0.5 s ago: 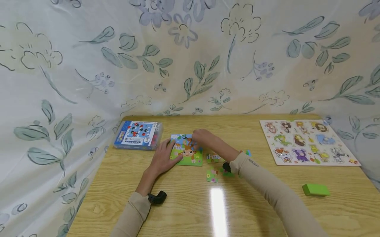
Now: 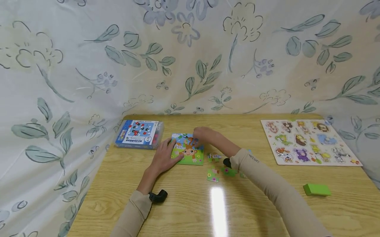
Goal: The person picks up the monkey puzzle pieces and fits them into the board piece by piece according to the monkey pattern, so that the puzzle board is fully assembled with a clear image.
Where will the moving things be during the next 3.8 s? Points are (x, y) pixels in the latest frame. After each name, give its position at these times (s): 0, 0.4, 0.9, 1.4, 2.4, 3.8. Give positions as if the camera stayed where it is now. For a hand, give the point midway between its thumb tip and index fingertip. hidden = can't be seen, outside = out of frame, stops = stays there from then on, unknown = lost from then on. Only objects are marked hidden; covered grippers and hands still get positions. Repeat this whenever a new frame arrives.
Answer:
right hand: (198, 146) (199, 147) (198, 148) (197, 146) (213, 156) (215, 158)

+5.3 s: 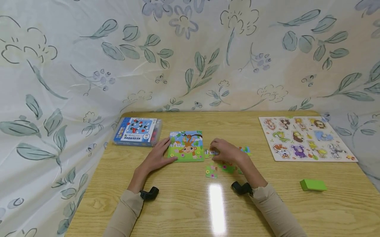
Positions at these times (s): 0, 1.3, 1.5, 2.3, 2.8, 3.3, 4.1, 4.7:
puzzle piece with white fence: (211, 153) (187, 148) (178, 145) stops
right hand: (212, 156) (188, 150) (180, 147) (178, 147) (180, 149) stops

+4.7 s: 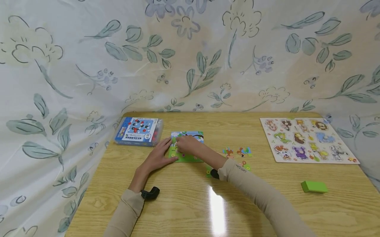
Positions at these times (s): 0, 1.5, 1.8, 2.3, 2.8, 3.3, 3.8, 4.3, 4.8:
right hand: (180, 150) (182, 152) (182, 150) (211, 152) (229, 156) stops

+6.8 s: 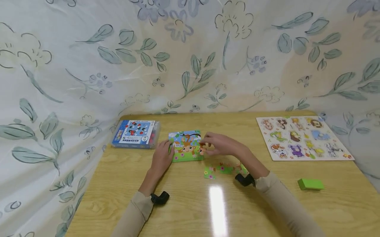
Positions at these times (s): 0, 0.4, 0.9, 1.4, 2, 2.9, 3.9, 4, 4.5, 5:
puzzle piece with orange monkey head: (202, 148) (187, 145) stops
right hand: (204, 149) (189, 147) (189, 147) (189, 148) (191, 148) (189, 149) (236, 150) (240, 149) (243, 151) (244, 152)

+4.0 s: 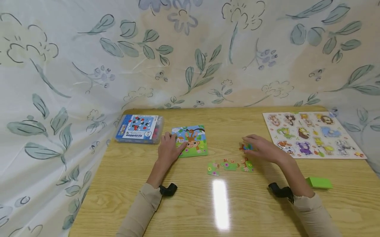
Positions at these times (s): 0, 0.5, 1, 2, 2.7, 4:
right hand: (245, 146) (248, 148) (249, 149) (249, 151) (251, 152) (248, 148)

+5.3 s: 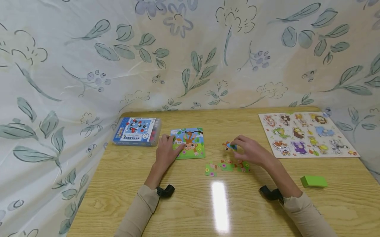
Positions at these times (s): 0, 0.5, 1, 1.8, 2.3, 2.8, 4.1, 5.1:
blue puzzle piece with orange tab: (230, 146) (225, 146) (217, 146) (197, 139) (197, 141) stops
right hand: (234, 151) (230, 150) (220, 150) (200, 143) (198, 144) stops

